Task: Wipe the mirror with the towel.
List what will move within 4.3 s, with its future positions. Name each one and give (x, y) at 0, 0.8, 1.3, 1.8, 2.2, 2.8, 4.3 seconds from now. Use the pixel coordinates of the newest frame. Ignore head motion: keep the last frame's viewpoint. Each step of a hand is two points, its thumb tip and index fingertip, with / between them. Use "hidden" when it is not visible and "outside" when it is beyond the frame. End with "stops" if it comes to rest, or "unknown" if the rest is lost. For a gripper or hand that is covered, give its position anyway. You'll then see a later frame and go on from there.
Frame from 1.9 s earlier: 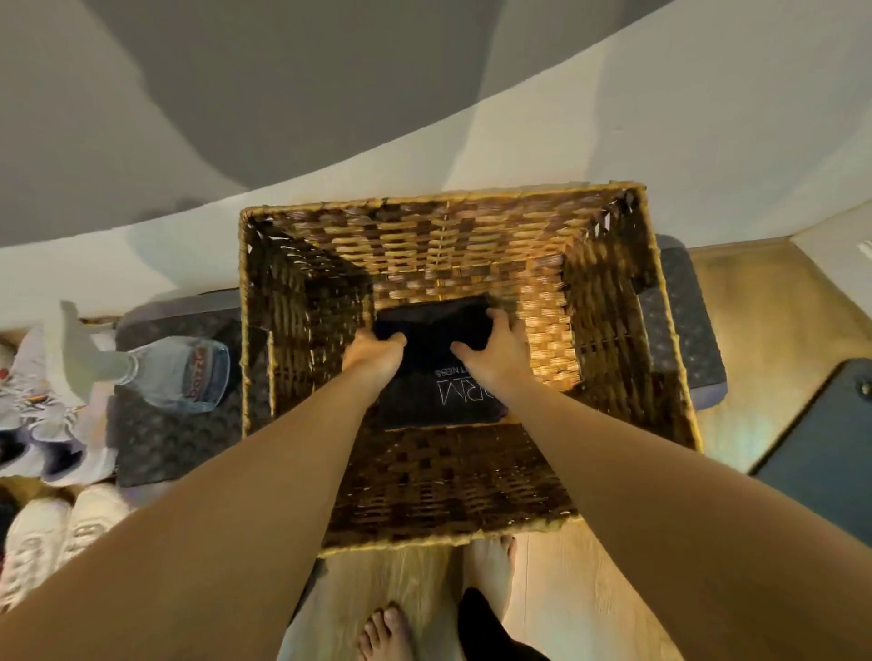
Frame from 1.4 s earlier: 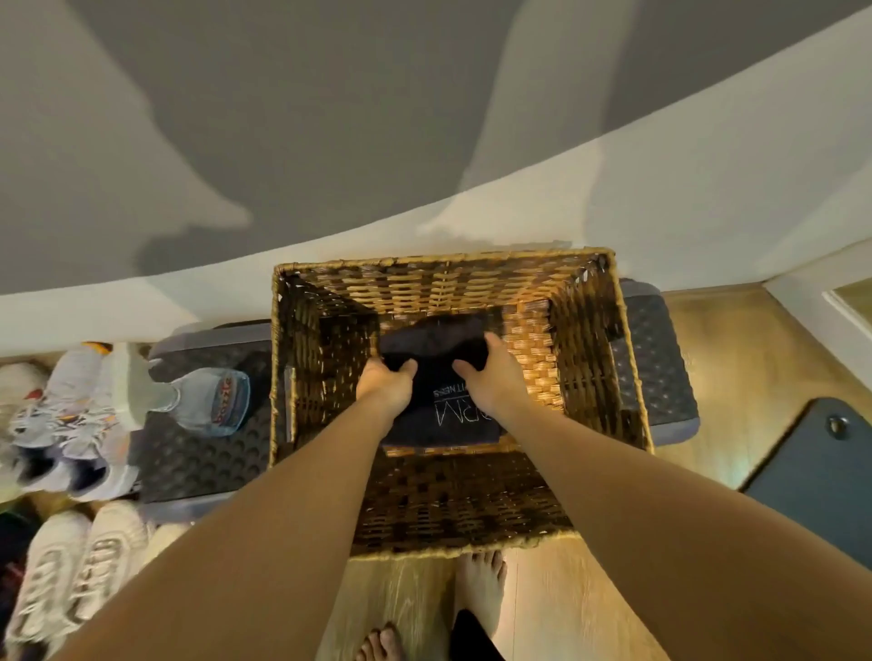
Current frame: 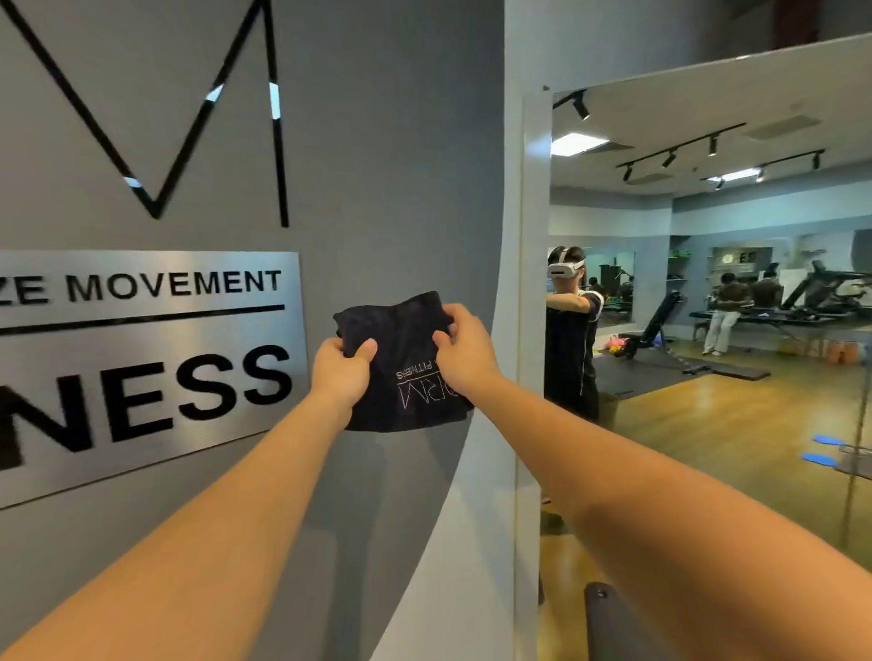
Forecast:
dark folded towel: (403, 364) (604, 305) (563, 257) (561, 249) (561, 249) (561, 250) (568, 130)
left hand: (367, 340)/(360, 347) (578, 287)/(568, 289) (547, 245)/(538, 243) (546, 248)/(549, 239) (542, 245)/(545, 231) (555, 256)/(556, 242) (563, 115)/(559, 93)
right hand: (436, 332)/(433, 314) (630, 289)/(627, 279) (587, 244)/(588, 239) (565, 252)/(570, 227) (562, 250)/(567, 223) (563, 250)/(565, 234) (568, 113)/(566, 94)

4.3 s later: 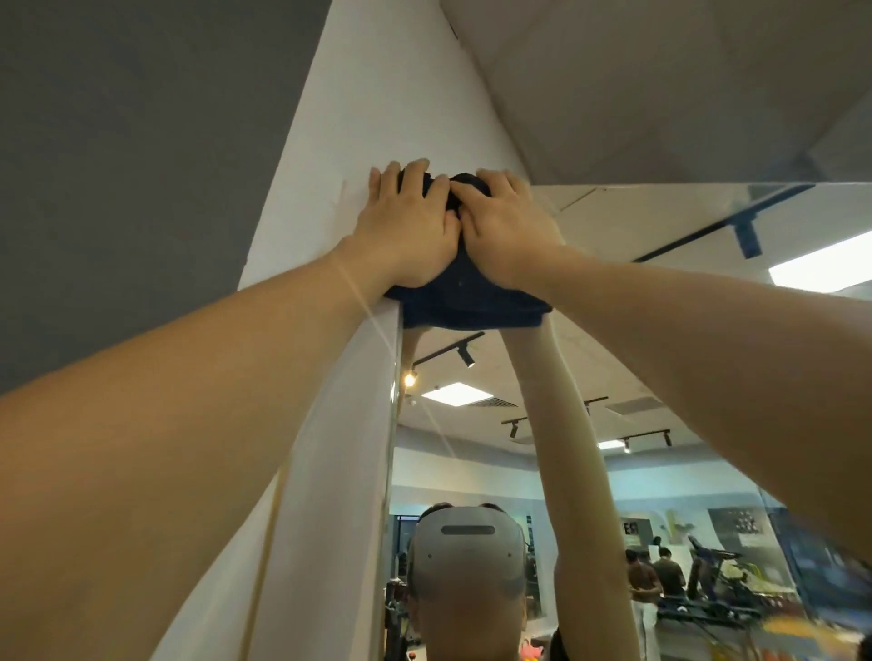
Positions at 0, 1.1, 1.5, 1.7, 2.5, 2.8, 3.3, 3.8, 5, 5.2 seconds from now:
dark folded towel: (461, 252) (599, 243) (733, 243) (803, 245) outside outside outside outside (807, 324) (783, 320)
left hand: (448, 210)/(439, 178) (597, 197)/(577, 182) (735, 198)/(708, 178) (814, 202)/(779, 179) outside outside outside outside (815, 293)/(764, 242) (785, 288)/(741, 240)
right hand: (461, 206)/(455, 180) (619, 190)/(595, 172) (761, 191)/(729, 175) (834, 195)/(797, 180) outside outside outside outside (828, 277)/(805, 231) (803, 270)/(779, 228)

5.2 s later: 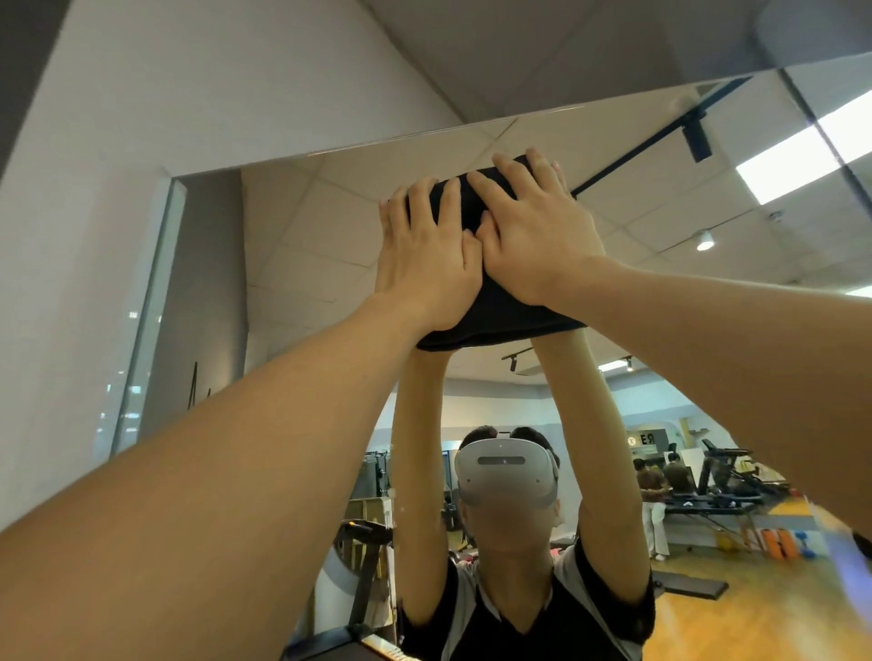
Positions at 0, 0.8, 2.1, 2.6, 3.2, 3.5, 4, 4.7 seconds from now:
dark folded towel: (484, 259) (296, 279) (205, 368) (318, 364) (499, 336) (602, 321) (741, 296) (862, 305)
left hand: (461, 231)/(445, 185) (266, 253)/(266, 207) (180, 358)/(178, 299) (306, 349)/(295, 286) (498, 317)/(468, 257) (602, 303)/(564, 243) (758, 275)/(713, 213) (868, 287)/(810, 224)
right hand: (480, 211)/(477, 168) (278, 240)/(295, 191) (192, 332)/(218, 283) (323, 321)/(338, 274) (513, 289)/(514, 241) (617, 274)/(611, 225) (771, 244)/(749, 202) outside/(856, 212)

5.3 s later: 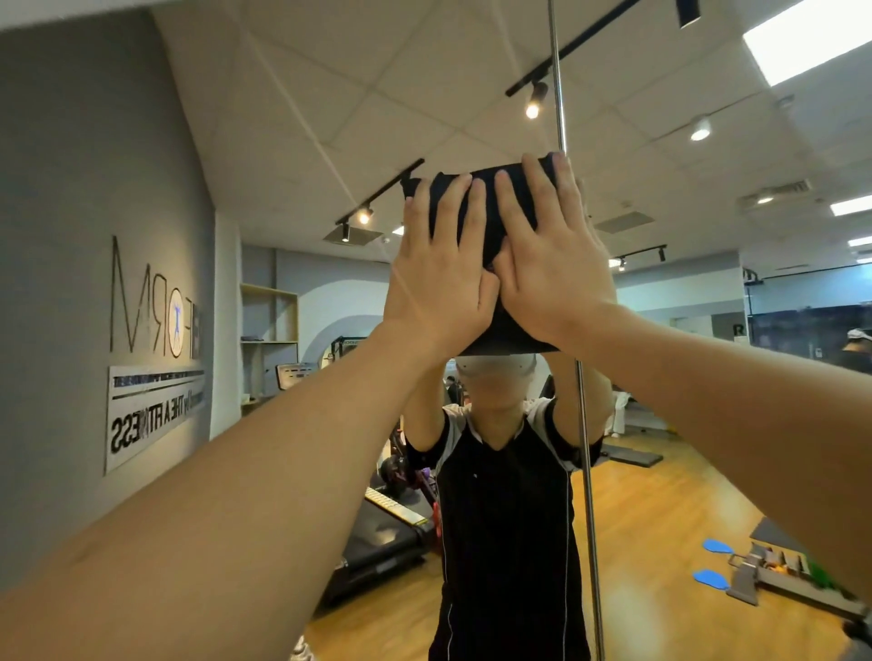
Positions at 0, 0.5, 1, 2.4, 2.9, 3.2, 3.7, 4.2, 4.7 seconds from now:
dark folded towel: (493, 259) (401, 274) (252, 278) outside outside outside (41, 378) (182, 387) (362, 384)
left hand: (483, 255)/(465, 189) (379, 275)/(371, 207) (228, 279)/(235, 215) outside outside outside (37, 380)/(20, 316) (183, 393)/(158, 321) (368, 394)/(347, 315)
right hand: (497, 233)/(513, 174) (394, 253)/(416, 192) (249, 258)/(276, 201) outside/(7, 221) outside outside (55, 367)/(61, 311) (192, 372)/(204, 315) (377, 368)/(387, 308)

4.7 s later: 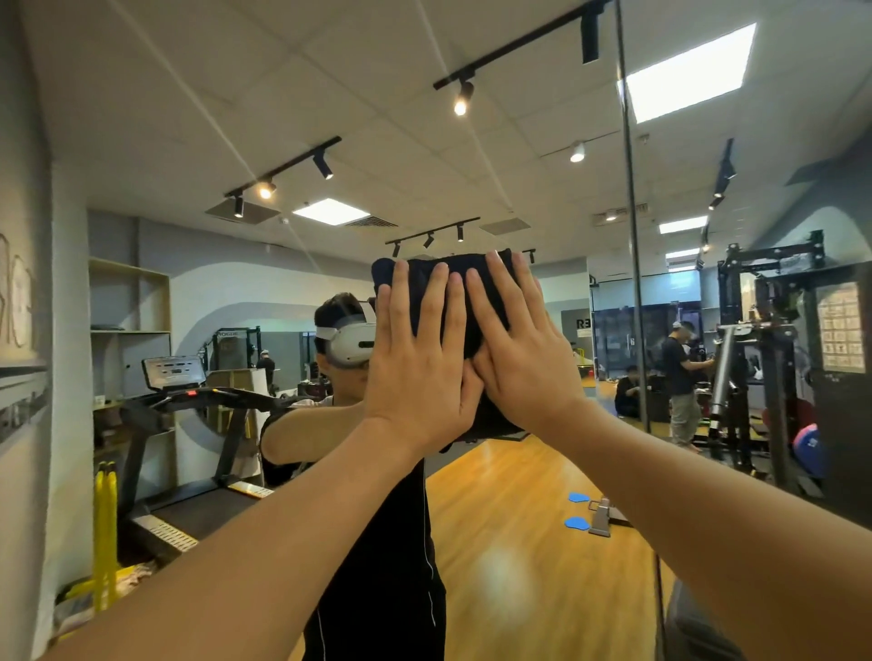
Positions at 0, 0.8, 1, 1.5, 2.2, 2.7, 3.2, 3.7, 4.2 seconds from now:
dark folded towel: (461, 345) (596, 342) (600, 363) (595, 423) (425, 468) (310, 493) (187, 513) outside outside
left hand: (471, 354)/(453, 276) (604, 352)/(591, 281) (605, 376)/(593, 306) (592, 444)/(585, 369) (406, 493)/(408, 407) (295, 513)/(294, 423) (171, 538)/(165, 445) outside outside
right hand: (472, 330)/(483, 272) (598, 330)/(614, 278) (601, 355)/(620, 304) (596, 418)/(615, 360) (427, 466)/(447, 394) (314, 493)/(338, 410) (178, 526)/(208, 430) outside outside

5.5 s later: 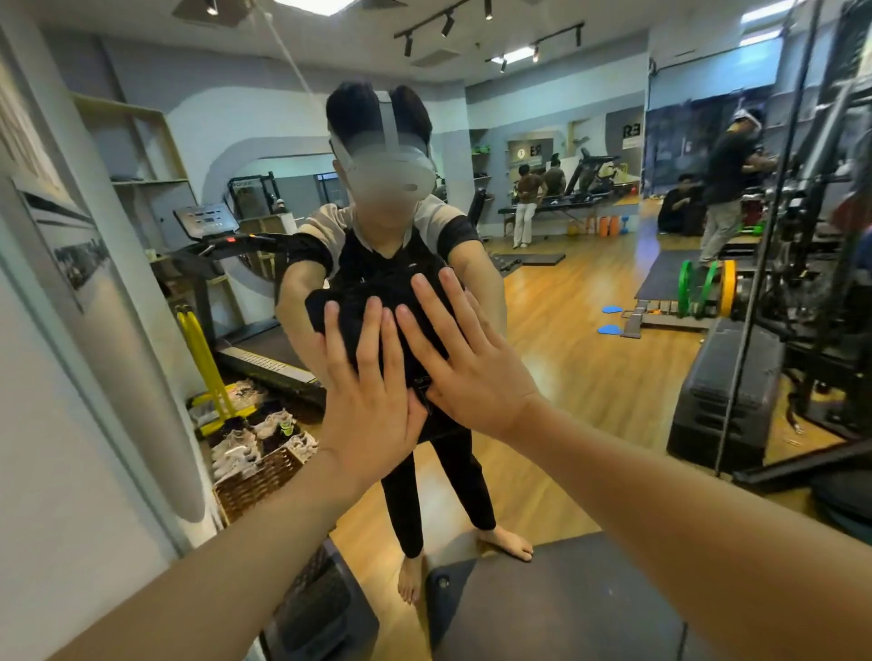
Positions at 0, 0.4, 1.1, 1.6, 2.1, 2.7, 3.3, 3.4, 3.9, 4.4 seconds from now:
dark folded towel: (399, 357) (588, 231) (482, 318) (728, 258) (762, 66) (708, 323) (634, 364) (607, 374) (500, 404) (361, 437)
left hand: (413, 377)/(374, 310) (585, 226)/(584, 152) (504, 342)/(473, 276) (752, 261)/(731, 198) (766, 78)/outside (695, 347)/(691, 284) (612, 383)/(607, 326) (589, 390)/(582, 333) (477, 419)/(463, 365) (347, 459)/(336, 398)
right hand: (418, 352)/(410, 301) (597, 219)/(615, 156) (496, 320)/(498, 265) (733, 245)/(745, 192) (773, 55)/outside (710, 336)/(725, 276) (627, 369)/(637, 314) (605, 376)/(612, 320) (490, 413)/(496, 351) (356, 453)/(358, 384)

